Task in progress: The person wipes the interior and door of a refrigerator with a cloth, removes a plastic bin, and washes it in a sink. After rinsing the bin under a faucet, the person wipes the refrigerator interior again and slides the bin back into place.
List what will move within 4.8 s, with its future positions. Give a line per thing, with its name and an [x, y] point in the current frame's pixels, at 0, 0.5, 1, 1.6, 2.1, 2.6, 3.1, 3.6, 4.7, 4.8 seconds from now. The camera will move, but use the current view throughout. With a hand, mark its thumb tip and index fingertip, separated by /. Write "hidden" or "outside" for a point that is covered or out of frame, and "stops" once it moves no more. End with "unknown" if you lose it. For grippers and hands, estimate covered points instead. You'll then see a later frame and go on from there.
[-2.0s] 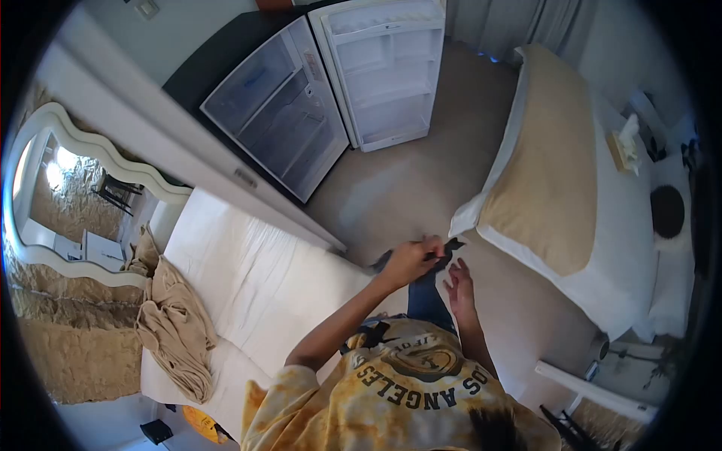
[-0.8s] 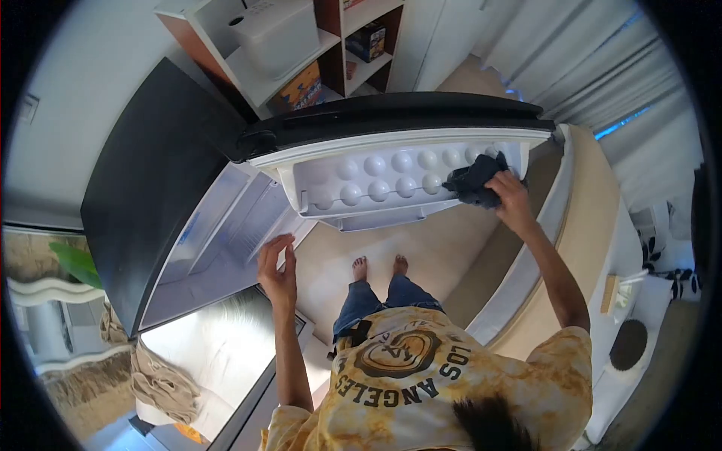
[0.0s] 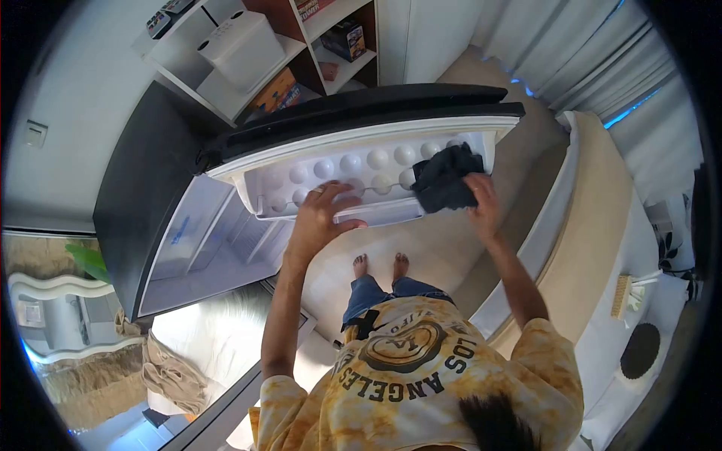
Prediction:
dark cleaning cloth: [444, 178] [473, 137] [291, 155] [495, 134] [458, 202] [414, 210] [416, 208] [394, 179] [401, 199] [419, 195]
refrigerator door: [363, 160] [357, 156] [363, 153] [361, 155] [356, 166] [356, 185] [356, 190] stops
left hand: [353, 212]/[353, 199] [359, 209]/[357, 203] [359, 208]/[354, 202] [358, 211]/[358, 201] [296, 230]/[274, 217] [297, 212]/[285, 208] [299, 217]/[285, 213] stops
right hand: [468, 197]/[469, 176] [474, 153]/[483, 111] [315, 153]/[305, 123] [505, 135]/[500, 128] [453, 191]/[456, 181] [418, 195]/[432, 191] [431, 199]/[430, 194] [376, 155]/[399, 146] [402, 177]/[412, 173] [410, 173]/[434, 166]

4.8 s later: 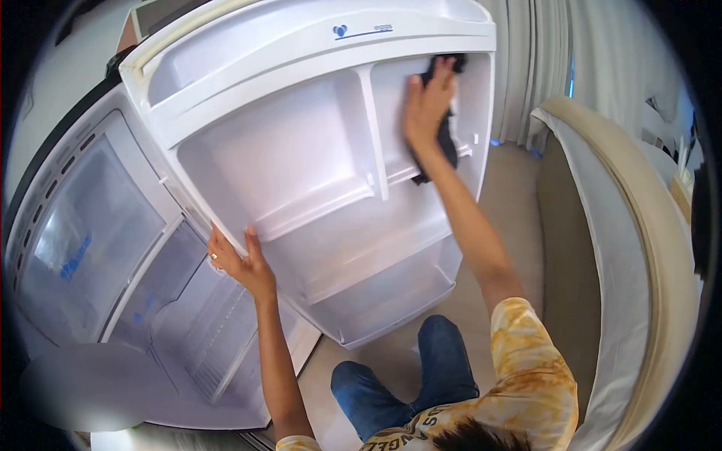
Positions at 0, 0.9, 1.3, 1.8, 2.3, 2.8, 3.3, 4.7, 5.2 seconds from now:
dark cleaning cloth: [444, 130] [285, 207] [335, 242] [433, 232] [406, 256] [491, 178] [449, 247] [484, 178] [472, 167]
refrigerator door: [338, 183] [350, 188] [348, 198] [344, 194] [353, 196] stops
left hand: [249, 229]/[218, 220] [230, 249]/[215, 216] [239, 237]/[214, 221] [238, 231]/[217, 217] stops
right hand: [413, 78]/[437, 60] [244, 216]/[231, 175] [305, 263]/[287, 245] [437, 241]/[422, 228] [419, 260]/[398, 249] [480, 192]/[505, 156] [458, 231]/[467, 224] [467, 186]/[481, 177] [464, 159]/[483, 152]

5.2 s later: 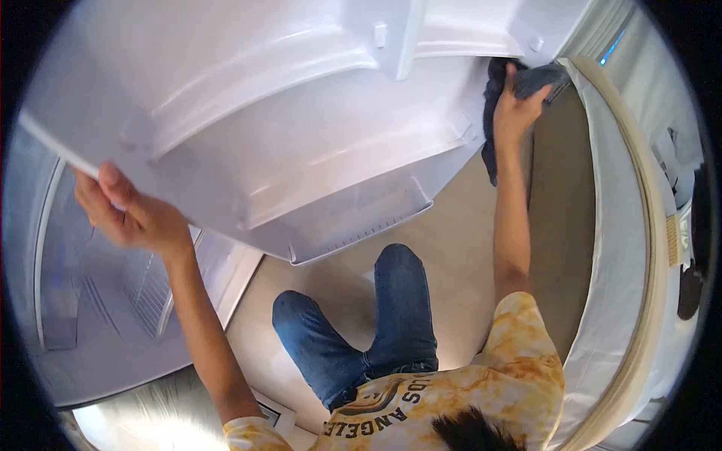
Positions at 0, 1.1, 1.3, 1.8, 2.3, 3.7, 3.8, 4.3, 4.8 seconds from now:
dark cleaning cloth: [508, 90] [421, 170] [386, 164] [436, 140] [433, 169] [310, 198] [360, 181] [441, 228] [469, 126]
refrigerator door: [327, 85] [309, 94] [301, 80] [305, 77] [306, 77] [310, 77] [314, 83] stops
left hand: [106, 170]/[91, 148] [112, 172]/[106, 152] [108, 175]/[98, 154] [105, 178]/[87, 156] [108, 175]/[89, 159] [107, 174]/[82, 160] stops
right hand: [502, 75]/[526, 78] [424, 157]/[437, 146] [400, 156]/[416, 144] [441, 142]/[450, 116] [449, 168]/[442, 148] [289, 226]/[259, 207] [356, 199]/[329, 179] [461, 217]/[465, 208] [458, 152]/[470, 120]

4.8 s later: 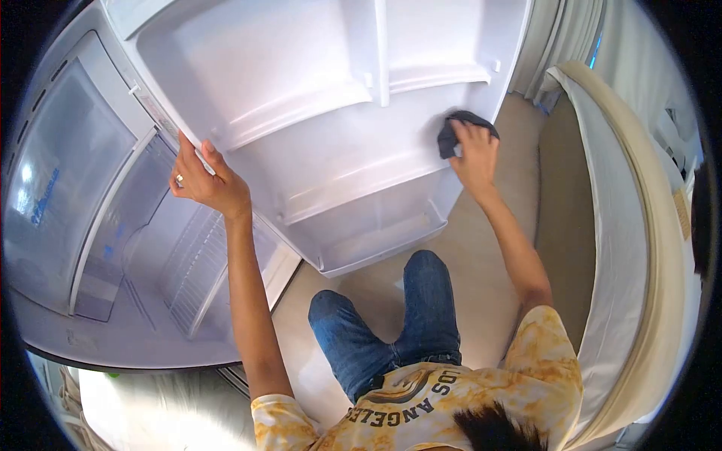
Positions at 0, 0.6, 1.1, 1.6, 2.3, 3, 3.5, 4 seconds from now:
dark cleaning cloth: [460, 131] [435, 158] [361, 283] [363, 289] [460, 156] [365, 262] [341, 252] [417, 224]
refrigerator door: [350, 104] [341, 109] [343, 123] [343, 123] [348, 125] [342, 121] [319, 143] [332, 139]
left hand: [207, 140]/[184, 131] [208, 139]/[184, 129] [299, 237]/[265, 215] [349, 286]/[349, 290] [278, 198]/[232, 194] [274, 192]/[237, 188] [271, 193]/[244, 191] [267, 193]/[248, 195]
right hand: [456, 152]/[460, 125] [424, 145]/[438, 143] [373, 276]/[369, 260] [388, 286]/[391, 287] [445, 156]/[444, 139] [354, 255]/[356, 246] [344, 267]/[335, 270] [415, 223]/[414, 218]

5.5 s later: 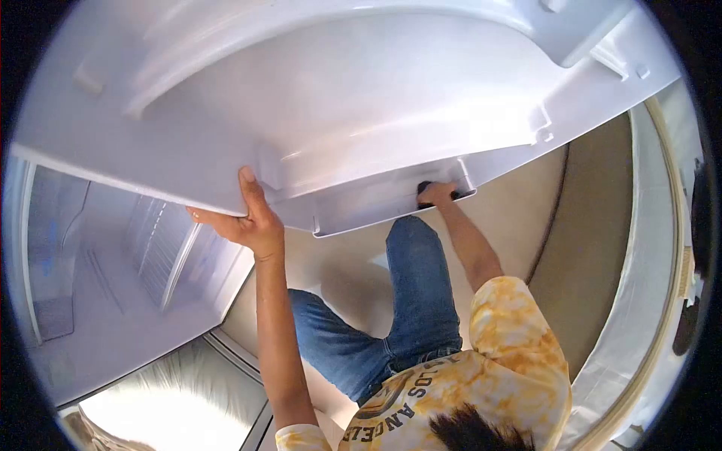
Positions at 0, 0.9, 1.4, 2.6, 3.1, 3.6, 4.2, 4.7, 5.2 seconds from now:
dark cleaning cloth: [429, 193] [332, 220] [330, 243] [444, 203] [489, 191] [411, 177] [354, 203] [326, 268] [172, 133]
refrigerator door: [361, 79] [340, 91] [379, 93] [376, 86] [352, 93] [365, 58] [354, 60] [299, 62] [299, 62]
left hand: [246, 169]/[205, 171] [251, 174]/[214, 171] [259, 176]/[202, 169] [361, 228]/[359, 225] [360, 229]/[358, 224] [356, 216]/[350, 200] [356, 217]/[330, 190] [167, 243]/[151, 244] [267, 276]/[259, 269]
right hand: [414, 197]/[427, 192] [326, 224]/[329, 221] [337, 241]/[330, 239] [457, 192]/[447, 180] [485, 195]/[486, 191] [396, 193]/[398, 187] [343, 201]/[340, 202] [331, 252]/[322, 250] [180, 143]/[170, 125]

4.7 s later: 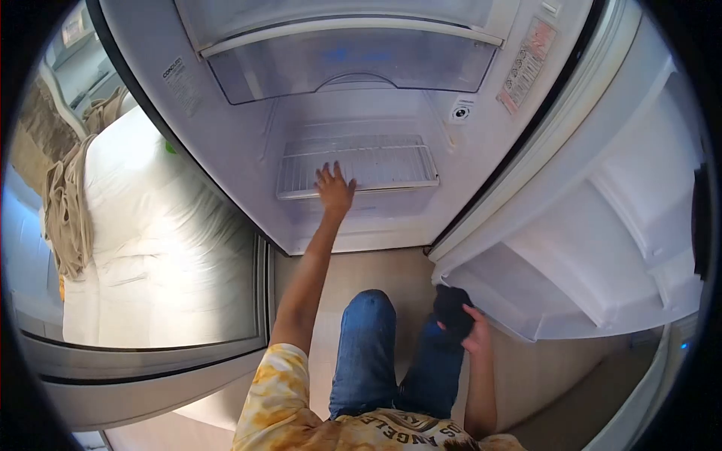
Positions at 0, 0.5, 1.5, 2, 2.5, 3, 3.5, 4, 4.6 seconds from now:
dark cleaning cloth: [452, 311] [434, 131] [432, 152] [436, 162] [422, 177] [398, 249] [389, 208] [367, 158] [305, 160]
left hand: [353, 179]/[343, 164] [387, 277]/[384, 267] [358, 292]/[358, 283] [363, 288]/[362, 281] [334, 193]/[327, 174] [339, 175]/[320, 160] [333, 167]/[323, 152] [334, 163]/[322, 147] [331, 159]/[321, 146]
right hand: [469, 305]/[460, 299] [432, 143]/[437, 125] [437, 151]/[439, 130] [425, 121]/[421, 105] [427, 178]/[426, 169] [412, 232]/[402, 228] [395, 187]/[405, 175] [360, 152]/[379, 143] [313, 165]/[313, 164]

